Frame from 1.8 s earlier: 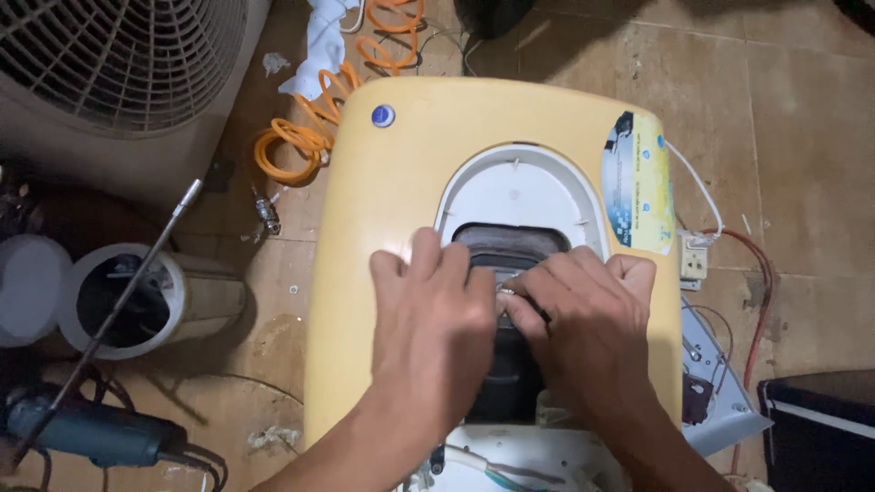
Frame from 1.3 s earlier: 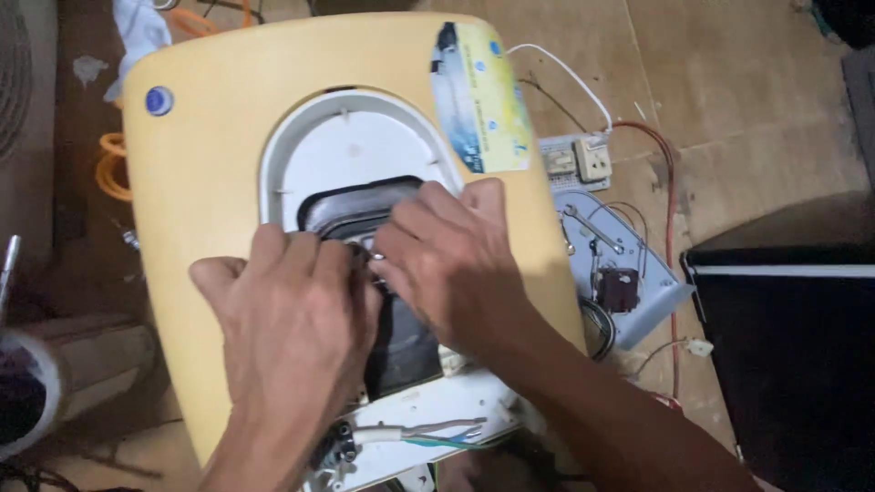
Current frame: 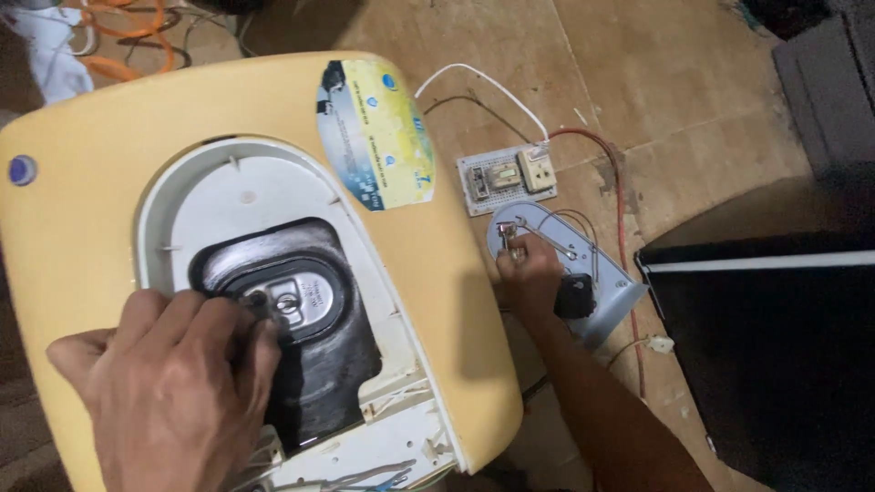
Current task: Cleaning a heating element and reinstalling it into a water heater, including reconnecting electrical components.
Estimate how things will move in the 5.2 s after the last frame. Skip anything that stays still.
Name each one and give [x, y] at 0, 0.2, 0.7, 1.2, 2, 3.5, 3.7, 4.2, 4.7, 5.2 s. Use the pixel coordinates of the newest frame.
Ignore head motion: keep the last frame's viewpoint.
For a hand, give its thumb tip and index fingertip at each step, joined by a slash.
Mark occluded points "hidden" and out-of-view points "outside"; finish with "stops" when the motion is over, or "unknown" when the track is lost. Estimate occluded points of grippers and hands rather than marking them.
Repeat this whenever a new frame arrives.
brass-coloured metal clamp bracket: [511, 242] [541, 291] [523, 291] [513, 308] [466, 267] [289, 311] [300, 299] [289, 292] [200, 339] [200, 339]
left hand: [263, 326]/[241, 347] [261, 327]/[241, 345] [246, 339]/[239, 351] [253, 332]/[241, 343] [225, 346]/[215, 357] [165, 352]/[163, 376] [162, 352]/[167, 373] [177, 347]/[183, 368] stops
right hand: [508, 257]/[516, 244] [536, 323]/[538, 322] [541, 295]/[534, 294] [526, 306]/[520, 298] [514, 296]/[513, 274] [322, 385]/[322, 378] [323, 366]/[339, 358] [318, 382]/[306, 343] [353, 329]/[355, 311] [369, 299]/[361, 289]

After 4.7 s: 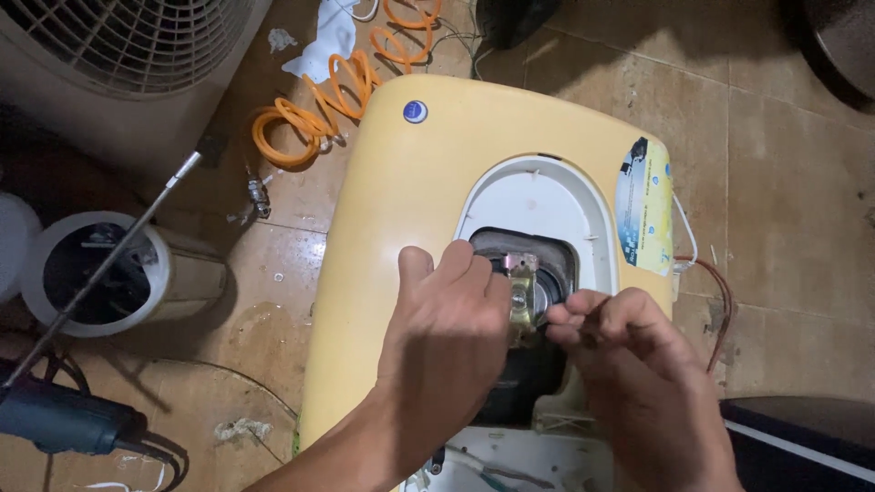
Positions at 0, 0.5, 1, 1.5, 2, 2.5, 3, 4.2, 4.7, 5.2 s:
right hand: [580, 349]/[609, 339] [612, 334]/[618, 324] [562, 344]/[561, 323] [558, 325]/[588, 326] [557, 308]/[554, 286] [522, 319]/[521, 290] [527, 328]/[521, 290] [524, 319]/[527, 292] [526, 324]/[523, 288] [525, 318]/[528, 302]

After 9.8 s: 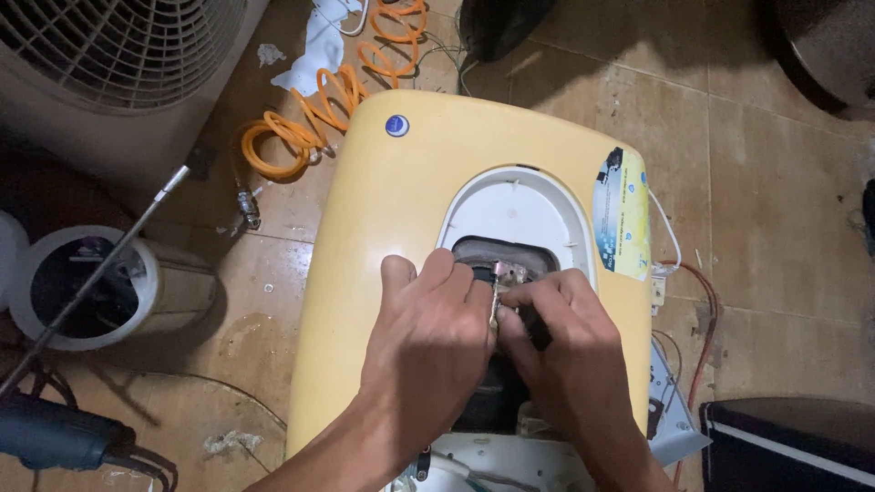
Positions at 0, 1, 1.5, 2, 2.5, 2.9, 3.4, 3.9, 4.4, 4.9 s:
brass-coloured metal clamp bracket: [506, 297] [506, 298] [506, 301] [506, 300] [504, 299] [505, 299] [503, 301] [503, 302] [508, 311] [469, 302]
left hand: [480, 307]/[483, 315] [483, 310]/[485, 318] [483, 310]/[484, 317] [482, 312]/[484, 319] [483, 312]/[482, 317] [485, 314]/[484, 321] [482, 314]/[483, 317] [482, 312]/[484, 319] [489, 320]/[485, 312] [449, 309]/[438, 304]
right hand: [506, 322]/[509, 305] [502, 327]/[509, 305] [506, 331]/[506, 302] [505, 326]/[509, 308] [505, 326]/[510, 309] [503, 327]/[511, 309] [501, 326]/[506, 298] [502, 324]/[505, 310] [685, 416]/[685, 406] outside

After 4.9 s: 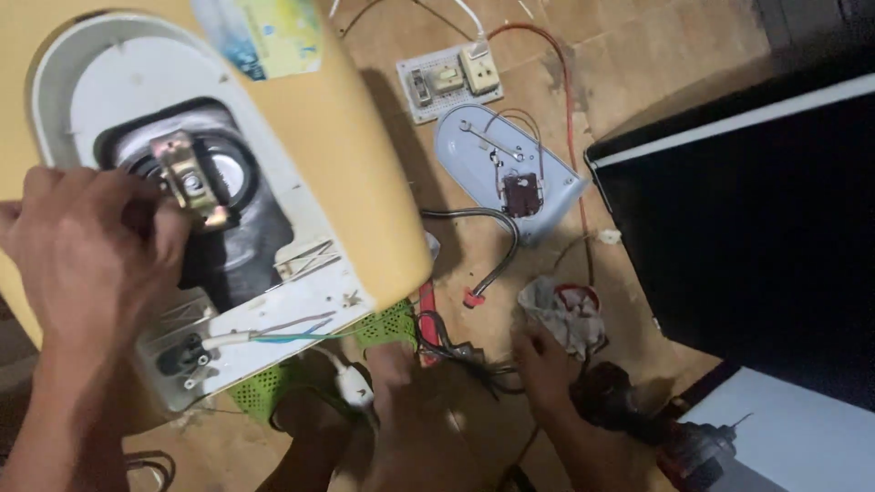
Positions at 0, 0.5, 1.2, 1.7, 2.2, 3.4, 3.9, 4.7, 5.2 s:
brass-coloured metal clamp bracket: [190, 180] [195, 183] [177, 171] [137, 166] [118, 206] outside hidden hidden outside
small silver wrench: [491, 142] [491, 142] [491, 142] [483, 131] outside [104, 170] [107, 188] [115, 167] [112, 162]
left hand: [165, 200]/[148, 202] [202, 242]/[142, 138] [204, 238]/[126, 132] [174, 232]/[75, 112] [180, 250]/[50, 153] outside outside outside outside
right hand: [520, 336]/[516, 337] [486, 349]/[491, 348] [506, 300]/[513, 292] [490, 152]/[500, 137] [419, 38]/[430, 49] [151, 146]/[206, 159] [171, 165]/[210, 200] [163, 153]/[218, 155] [143, 137]/[198, 126]

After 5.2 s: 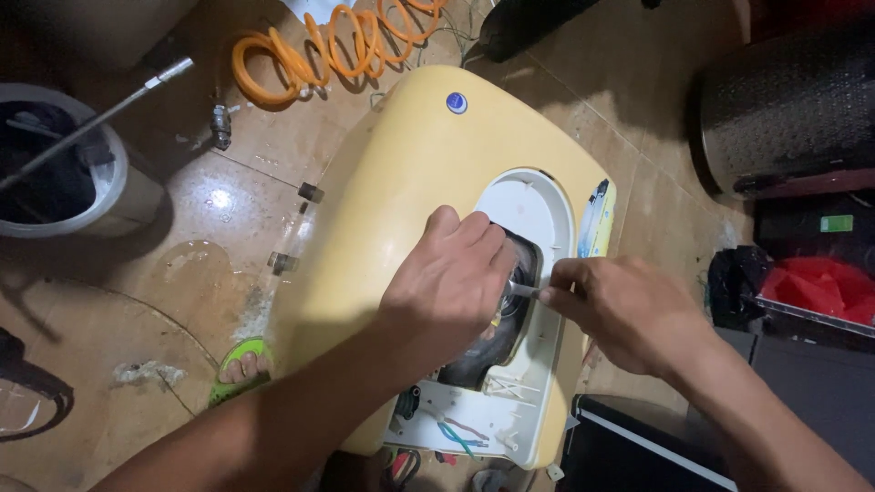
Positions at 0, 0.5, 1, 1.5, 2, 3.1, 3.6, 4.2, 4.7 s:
brass-coloured metal clamp bracket: [495, 314] hidden hidden hidden [498, 316] [494, 301] [498, 286] [494, 289] [489, 292]
small silver wrench: [533, 292] [512, 320] [534, 300] [519, 316] [535, 293] [531, 282] [570, 330] [642, 405] [585, 338]
left hand: [488, 262]/[499, 266] [495, 270]/[501, 266] [493, 261]/[499, 265] [495, 268]/[497, 267] [489, 267]/[497, 264] [491, 258]/[497, 257] [478, 324]/[500, 247] stops
right hand: [549, 292]/[562, 305] [526, 324]/[517, 361] [550, 302]/[562, 313] [527, 314]/[519, 351] [551, 298]/[570, 318] [553, 293]/[556, 305] [548, 294]/[550, 300] [547, 301]/[534, 315] [536, 281]/[552, 293]

